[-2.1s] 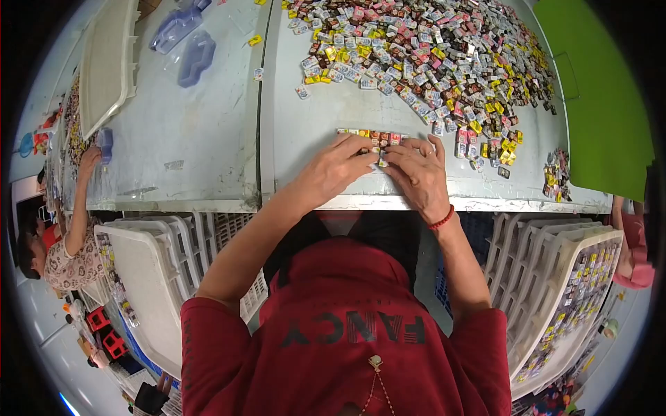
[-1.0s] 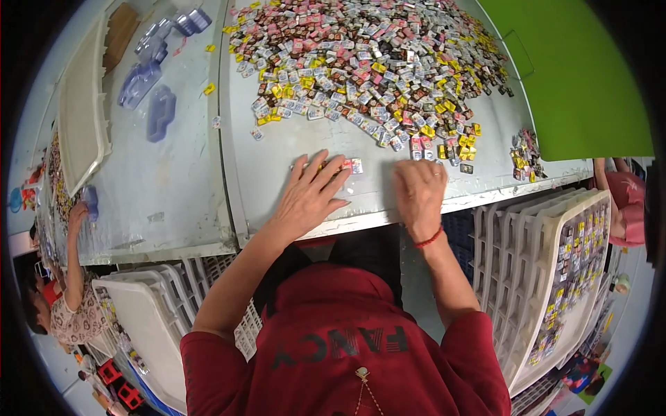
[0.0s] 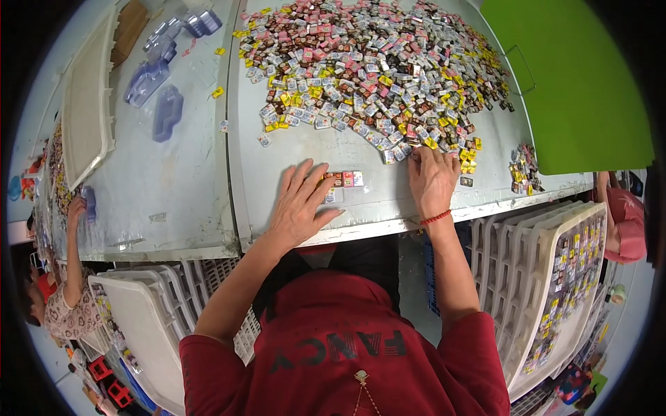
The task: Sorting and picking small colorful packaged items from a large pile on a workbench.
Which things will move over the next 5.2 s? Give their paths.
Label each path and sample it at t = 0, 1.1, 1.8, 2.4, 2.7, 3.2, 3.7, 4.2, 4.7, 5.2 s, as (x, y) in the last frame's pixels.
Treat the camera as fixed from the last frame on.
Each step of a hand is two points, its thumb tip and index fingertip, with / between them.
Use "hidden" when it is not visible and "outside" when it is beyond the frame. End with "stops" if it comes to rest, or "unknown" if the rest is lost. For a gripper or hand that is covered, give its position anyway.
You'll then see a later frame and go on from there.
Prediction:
clear blister tray filled with mini cartons: (333, 183) (333, 183) (333, 183) (314, 178) (199, 192) (176, 196) stops
clear plastic blister tray: hidden hidden hidden hidden hidden hidden hidden (165, 113) (293, 191) (311, 195)
left hand: (335, 211)/(330, 180) (339, 211)/(333, 170) (334, 208)/(327, 168) (275, 170)/(279, 171) (182, 188)/(185, 189) (186, 120)/(179, 116) (179, 113)/(182, 113) (175, 108)/(172, 115) (298, 201)/(299, 195) (277, 121)/(273, 102)
right hand: (413, 158)/(419, 150) (348, 195)/(350, 191) (364, 188)/(366, 176) (353, 172)/(355, 158) (229, 180)/(231, 167) (219, 197)/(220, 180) (234, 206)/(232, 196) (233, 206)/(231, 197) (368, 146)/(366, 134) (294, 124)/(287, 107)

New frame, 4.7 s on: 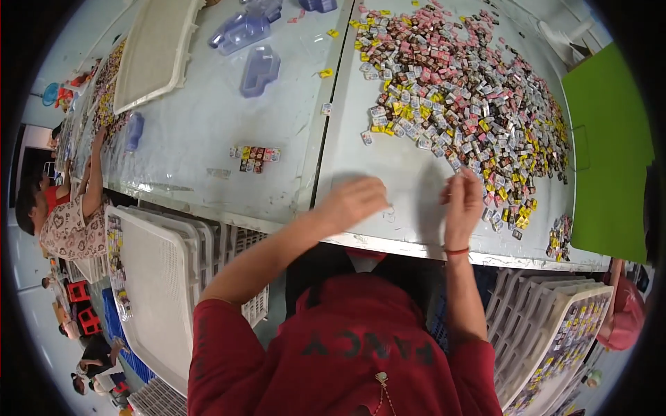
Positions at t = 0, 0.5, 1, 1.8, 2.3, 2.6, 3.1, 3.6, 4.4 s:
clear plastic blister tray: (387, 198) (405, 210) stops
yellow mini carton: hidden hidden (376, 120) (376, 120) (381, 145) (377, 135) (378, 123) (376, 153) (403, 195)
yellow mini carton: hidden hidden (377, 129) (377, 129) (385, 157) (375, 146) (376, 130) (383, 153) (408, 197)
white and blue mini carton: (367, 137) (367, 137) (367, 137) (364, 162) (378, 163) (365, 146) hidden hidden hidden
brown mini carton: hidden hidden (389, 129) (393, 147) (393, 146) (397, 147) (393, 127) (393, 156) (414, 198)
left hand: (378, 207)/(382, 202) (380, 124)/(382, 106) (361, 122)/(359, 108) (364, 172)/(366, 155) (388, 170)/(378, 143) (371, 157)/(363, 132) (372, 139)/(376, 118) (378, 166)/(382, 143) (397, 200)/(407, 190)
right hand: (457, 179)/(457, 168) (395, 134)/(395, 116) (403, 138)/(403, 125) (401, 155)/(399, 140) (400, 154)/(397, 137) (402, 154)/(401, 138) (396, 136)/(396, 121) (396, 164)/(394, 146) (413, 206)/(418, 195)

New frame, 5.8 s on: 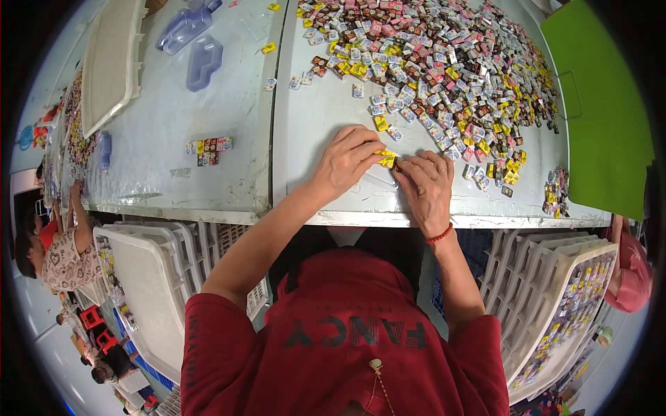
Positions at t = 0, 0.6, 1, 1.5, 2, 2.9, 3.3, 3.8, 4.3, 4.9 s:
yellow mini carton: (385, 155) (371, 167) (370, 165) (367, 166) (367, 166) (367, 166) (367, 166) (367, 166) (367, 166) hidden
yellow mini carton: (387, 162) (379, 169) (380, 167) (375, 168) (375, 168) (375, 168) (375, 168) (375, 168) hidden hidden
dark brown mini carton: hidden hidden hidden hidden hidden (339, 106) (386, 102) (430, 162) (422, 169) (408, 166)
brown mini carton with a face picture: (318, 71) (318, 71) (318, 71) (318, 71) (318, 83) (317, 106) (322, 106) (320, 104) (337, 113) (337, 113)
left hand: (381, 163)/(384, 150) (362, 173)/(359, 154) (364, 173)/(367, 157) (358, 175)/(360, 152) (325, 99)/(321, 71) (318, 123)/(312, 103) (327, 113)/(324, 102) (318, 106)/(317, 97) (388, 153)/(390, 144) (390, 179)/(391, 167)
right hand: (399, 174)/(402, 163) (391, 174)/(395, 165) (393, 172)/(396, 164) (393, 168)/(399, 157) (332, 88)/(331, 68) (341, 112)/(333, 97) (386, 109)/(387, 93) (426, 170)/(432, 156) (418, 176)/(425, 163) (407, 176)/(412, 165)

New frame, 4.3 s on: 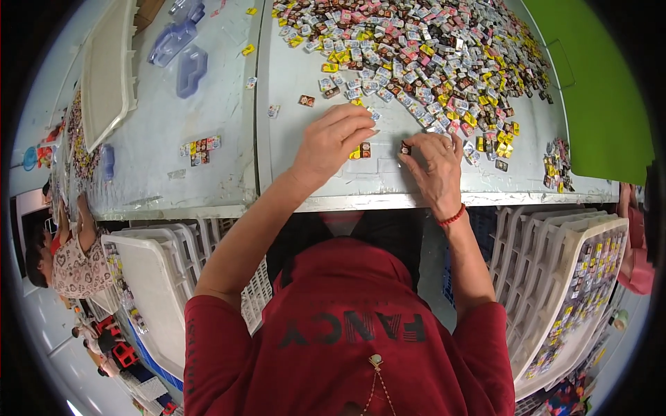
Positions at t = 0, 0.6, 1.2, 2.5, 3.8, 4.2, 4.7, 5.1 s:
dark brown mini carton: (406, 149) (391, 147) (385, 145) hidden hidden hidden hidden hidden
pink mini carton: hidden hidden hidden (414, 111) (416, 139) stops
left hand: (366, 134)/(366, 125) (375, 162)/(373, 150) (372, 160)/(370, 141) (375, 148)/(373, 135) (371, 166)/(372, 154) (365, 167)/(365, 147) (361, 160)/(364, 149) (360, 158)/(363, 149)
right hand: (402, 156)/(408, 142) (391, 157)/(394, 146) (388, 160)/(387, 147) (421, 115)/(423, 105) (399, 159)/(401, 145) (377, 162)/(378, 149) (381, 163)/(378, 154) (378, 167)/(377, 158)

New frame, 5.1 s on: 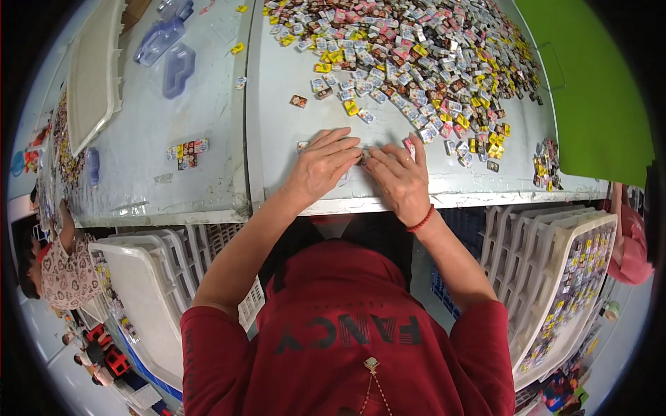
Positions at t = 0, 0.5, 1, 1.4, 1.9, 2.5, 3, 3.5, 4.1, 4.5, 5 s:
yellow mini carton: hidden hidden hidden hidden hidden hidden hidden (444, 114) (446, 151) (437, 164) (453, 171)
left hand: (354, 161)/(357, 151) (353, 156)/(355, 147) (354, 157)/(355, 149) (352, 155)/(354, 148) (392, 151)/(388, 136) (420, 152)/(423, 135) (417, 150)/(424, 136) (402, 144)/(408, 127) (405, 153)/(409, 141) (409, 155)/(414, 146) (410, 158)/(416, 148)
right hand: (371, 170)/(371, 161) (367, 164)/(369, 157) (371, 165)/(372, 156) (368, 165)/(370, 156) (428, 161)/(433, 144) (453, 150)/(458, 136) (447, 129)/(451, 121) (440, 117)/(449, 108) (443, 157)/(450, 142) (435, 170)/(440, 157) (453, 177)/(459, 167)

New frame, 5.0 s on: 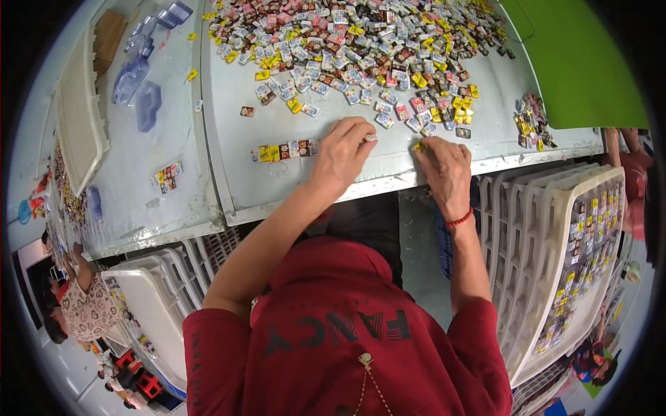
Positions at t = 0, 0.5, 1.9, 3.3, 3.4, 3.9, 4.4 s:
pink mini carton: (370, 137) (393, 121) hidden hidden hidden hidden hidden
yellow mini carton: (418, 148) (416, 146) (305, 160) (305, 159) (306, 159) (311, 158) (311, 158)
left hand: (369, 143)/(370, 131) (392, 130)/(388, 116) (295, 177)/(294, 168) (307, 188)/(303, 160) (307, 188)/(303, 159) (316, 205)/(303, 155) (319, 192)/(318, 143)
right hand: (420, 153)/(424, 141) (418, 152)/(424, 143) (316, 167)/(311, 156) (322, 180)/(311, 160) (323, 178)/(311, 160) (323, 181)/(312, 162) (452, 123)/(456, 113)

